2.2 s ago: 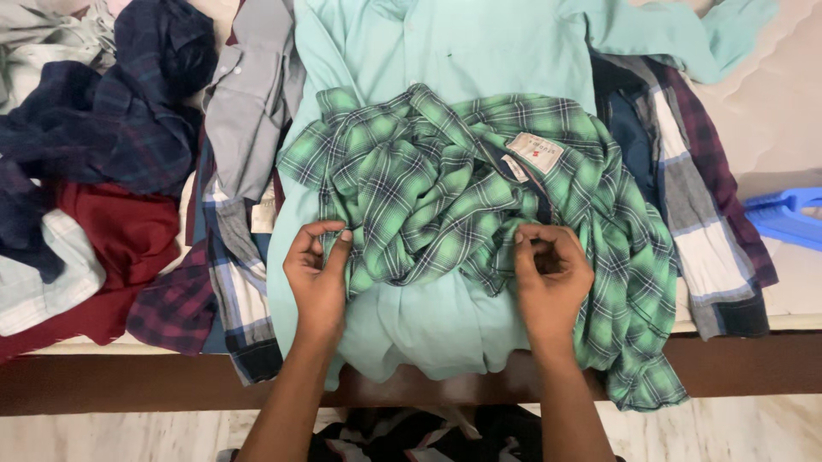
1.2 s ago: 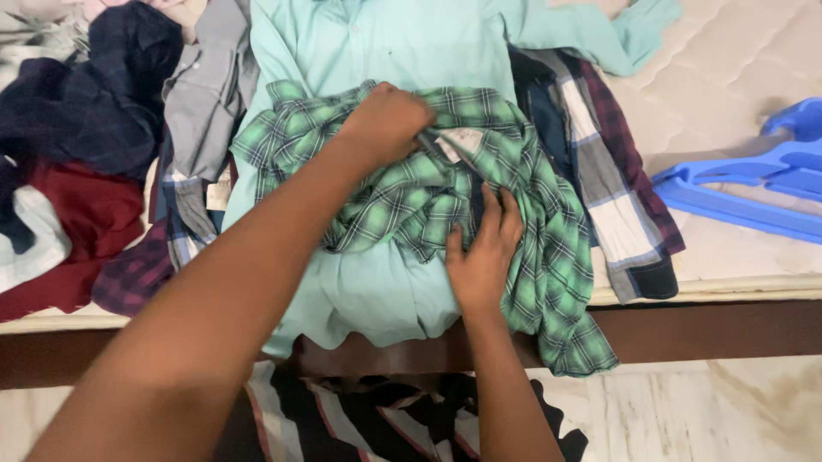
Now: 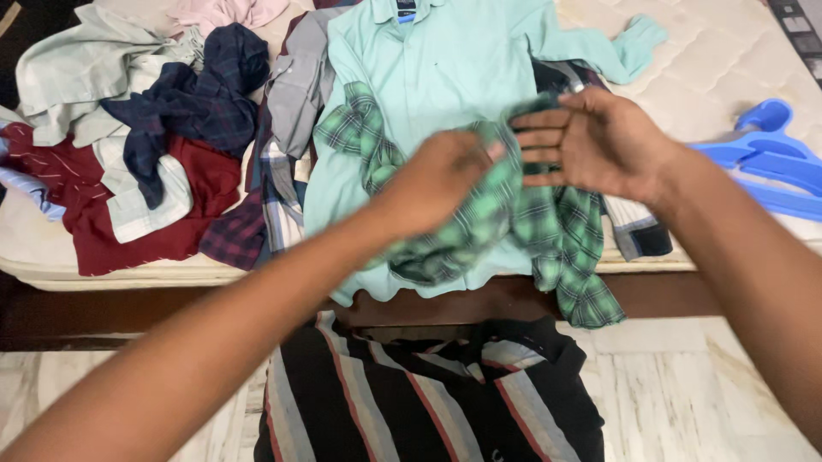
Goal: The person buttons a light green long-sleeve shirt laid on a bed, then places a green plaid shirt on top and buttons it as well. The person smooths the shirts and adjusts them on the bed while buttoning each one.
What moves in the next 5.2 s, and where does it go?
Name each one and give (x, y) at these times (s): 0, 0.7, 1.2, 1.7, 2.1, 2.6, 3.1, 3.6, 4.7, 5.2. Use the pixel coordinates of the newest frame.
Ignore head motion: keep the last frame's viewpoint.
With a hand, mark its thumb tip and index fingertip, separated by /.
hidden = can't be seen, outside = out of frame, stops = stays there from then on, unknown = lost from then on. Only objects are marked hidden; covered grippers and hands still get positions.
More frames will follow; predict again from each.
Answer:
green plaid shirt: (482, 212) (507, 186) (515, 162) (415, 207) (427, 218) (443, 229) (448, 216) (473, 214) (471, 215) (491, 197)
blue plastic hanger: (764, 154) (764, 154) (764, 154) (764, 154) (764, 154) (764, 154) (764, 154) (764, 154) outside (351, 43)
left hand: (504, 156)/(486, 186) (487, 119)/(443, 101) (354, 90)/(359, 90) outside (363, 53)/(345, 4) (412, 211)/(402, 136) (411, 213)/(401, 138) (413, 211)/(399, 139) (413, 213)/(401, 139) (386, 160)/(396, 134)
right hand: (546, 100)/(512, 133) (601, 147)/(561, 94) (676, 88)/(682, 58) (598, 46)/(593, 29) (525, 100)/(556, 39) (499, 247)/(507, 157) (497, 244)/(503, 152) (682, 149)/(688, 133) (733, 123)/(725, 116) (341, 138)/(343, 128)

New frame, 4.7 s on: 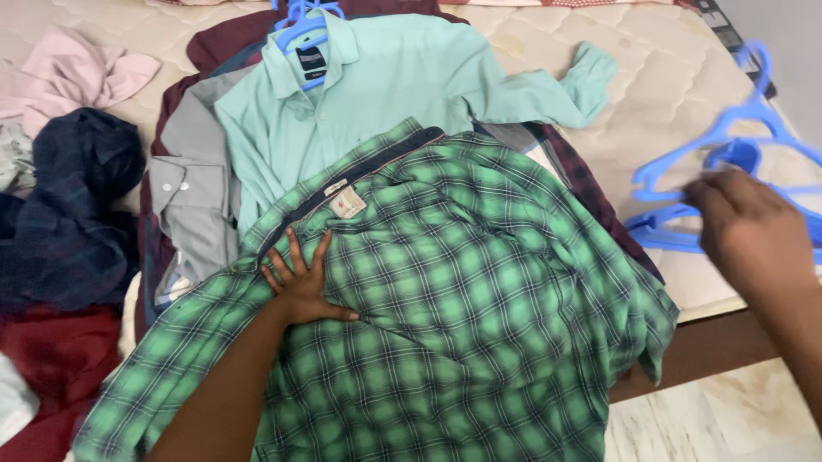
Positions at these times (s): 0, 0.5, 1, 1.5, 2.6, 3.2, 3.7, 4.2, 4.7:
green plaid shirt: (424, 308) (443, 293) (418, 337) (369, 336) (425, 327) (400, 336) (400, 335) (405, 309) (401, 291)
blue plastic hanger: (745, 128) (195, 222) (327, 205) (310, 209) (301, 194) (301, 194) (301, 194) (297, 159) (300, 146)
left hand: (356, 321)/(326, 231) (310, 268)/(316, 240) (331, 301)/(312, 261) (221, 288)/(193, 268) (351, 294)/(331, 253) (368, 303)/(346, 254) (366, 306)/(340, 252) (355, 296)/(316, 240) (270, 288)/(195, 252)
right hand: (699, 208)/(689, 200) (221, 355)/(219, 343) (323, 283)/(307, 267) (352, 275)/(342, 267) (467, 168)/(476, 149) (413, 258)/(413, 243) (451, 243)/(430, 225) (398, 155)/(404, 140) unknown

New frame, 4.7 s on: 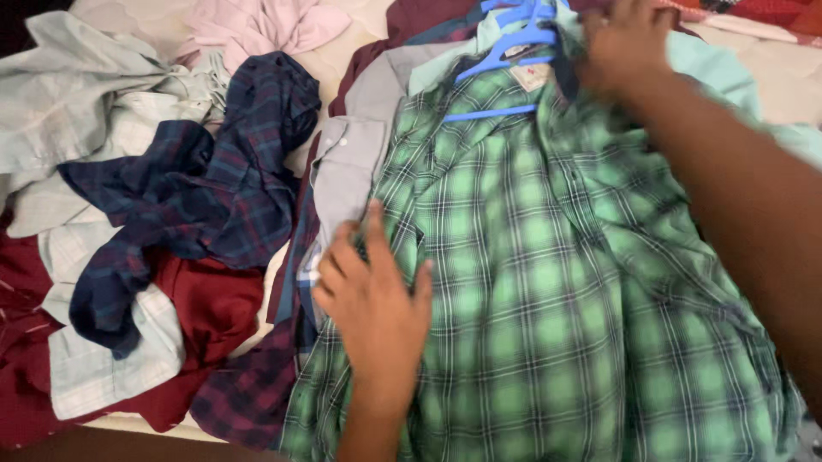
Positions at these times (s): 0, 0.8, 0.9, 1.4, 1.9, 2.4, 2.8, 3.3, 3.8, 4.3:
green plaid shirt: (563, 306) (575, 272) (564, 274) (566, 311) (571, 320) (566, 305) (578, 324) (585, 305) (570, 291) (567, 287)
blue plastic hanger: (532, 124) (610, 111) stops
left hand: (428, 263)/(370, 206) (394, 267)/(351, 230) (384, 275)/(350, 242) (472, 324)/(453, 307) (506, 416)/(564, 342) outside/(355, 452) outside (538, 228)/(506, 208) (474, 203)/(460, 206) (470, 204)/(455, 204)

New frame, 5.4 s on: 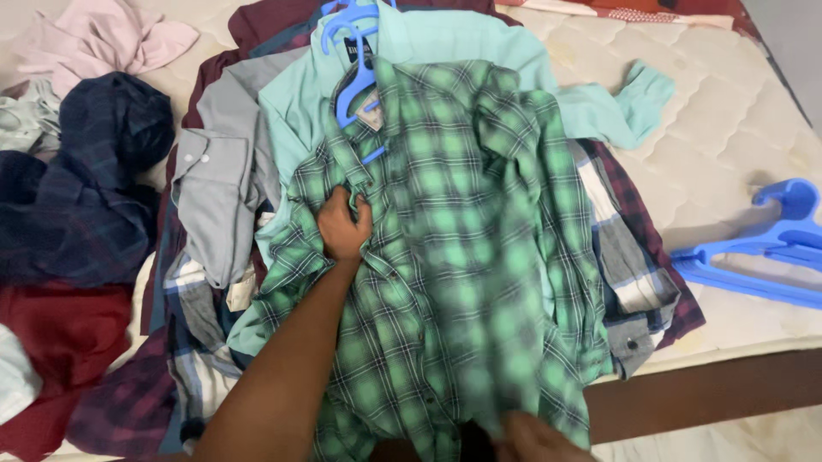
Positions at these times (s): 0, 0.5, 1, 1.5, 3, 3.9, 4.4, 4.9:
green plaid shirt: (443, 257) (427, 259) (426, 253) (451, 252) (446, 261) (444, 256) (427, 261) (423, 270)
left hand: (361, 197)/(352, 199) (356, 200)/(353, 185) (306, 222)/(285, 208) (286, 266)/(272, 234) (289, 310)/(310, 289) (284, 349)/(274, 332) (60, 330)/(92, 331) (320, 205)/(286, 147)
right hand: (585, 444)/(608, 432) (462, 286)/(468, 280) (379, 332)/(392, 298) (373, 314)/(386, 291) (385, 287)/(375, 289) (355, 333)/(328, 280) (349, 291)/(342, 277) (347, 295)/(338, 289)

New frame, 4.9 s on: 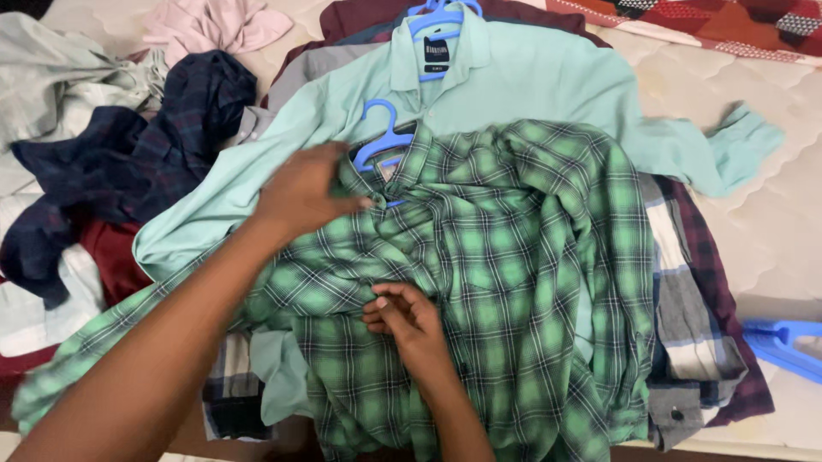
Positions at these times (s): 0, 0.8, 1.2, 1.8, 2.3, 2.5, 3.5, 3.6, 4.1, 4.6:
green plaid shirt: (462, 289) (447, 276) (434, 292) (447, 313) (437, 308) (440, 299) (443, 316) (444, 316) (436, 348) (416, 322)
blue plastic hanger: (383, 145) (383, 145) (383, 145) (383, 145) (383, 145) (383, 145) (383, 145) (383, 145) (383, 145) (400, 199)
left hand: (369, 207)/(346, 145) (398, 174)/(361, 131) (334, 360)/(288, 325) outside/(320, 461) (403, 263)/(398, 231) (398, 255)/(394, 239) (411, 270)/(410, 256) (417, 282)/(418, 265) (435, 320)/(434, 308) (381, 280)/(373, 254)
right hand: (382, 300)/(374, 291) (403, 306)/(424, 277) (419, 350)/(444, 341) outside (433, 236)/(447, 209) (466, 241)/(468, 227) (476, 262)/(475, 258) (476, 278)/(476, 265) (455, 328)/(465, 324) (432, 249)/(449, 246)

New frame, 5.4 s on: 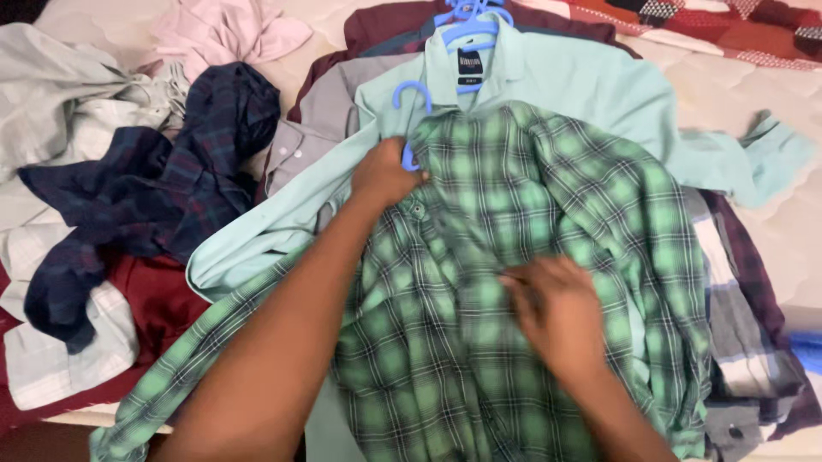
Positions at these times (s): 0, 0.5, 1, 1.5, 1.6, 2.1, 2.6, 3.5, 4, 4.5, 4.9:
green plaid shirt: (475, 282) (473, 278) (471, 320) (470, 337) (463, 368) (476, 393) (450, 376) (443, 381) (447, 388) (435, 389) (435, 385)
blue plastic hanger: (411, 141) (448, 57) (424, 239) stops
left hand: (429, 177)/(406, 158) (402, 83)/(405, 27) (357, 422)/(328, 418) outside/(328, 433) outside (407, 347)/(395, 338) (415, 306)/(399, 283) (437, 306)/(446, 308) (458, 328)/(459, 314) (451, 325)/(446, 301) (403, 326)/(419, 287)
right hand: (506, 284)/(510, 281) (615, 389)/(620, 362) (628, 436)/(646, 441) outside outside (584, 382)/(574, 365) (485, 331)/(492, 312) (492, 331)/(492, 327) (491, 334)/(492, 330) (457, 347)/(464, 326) (468, 333)/(476, 333)

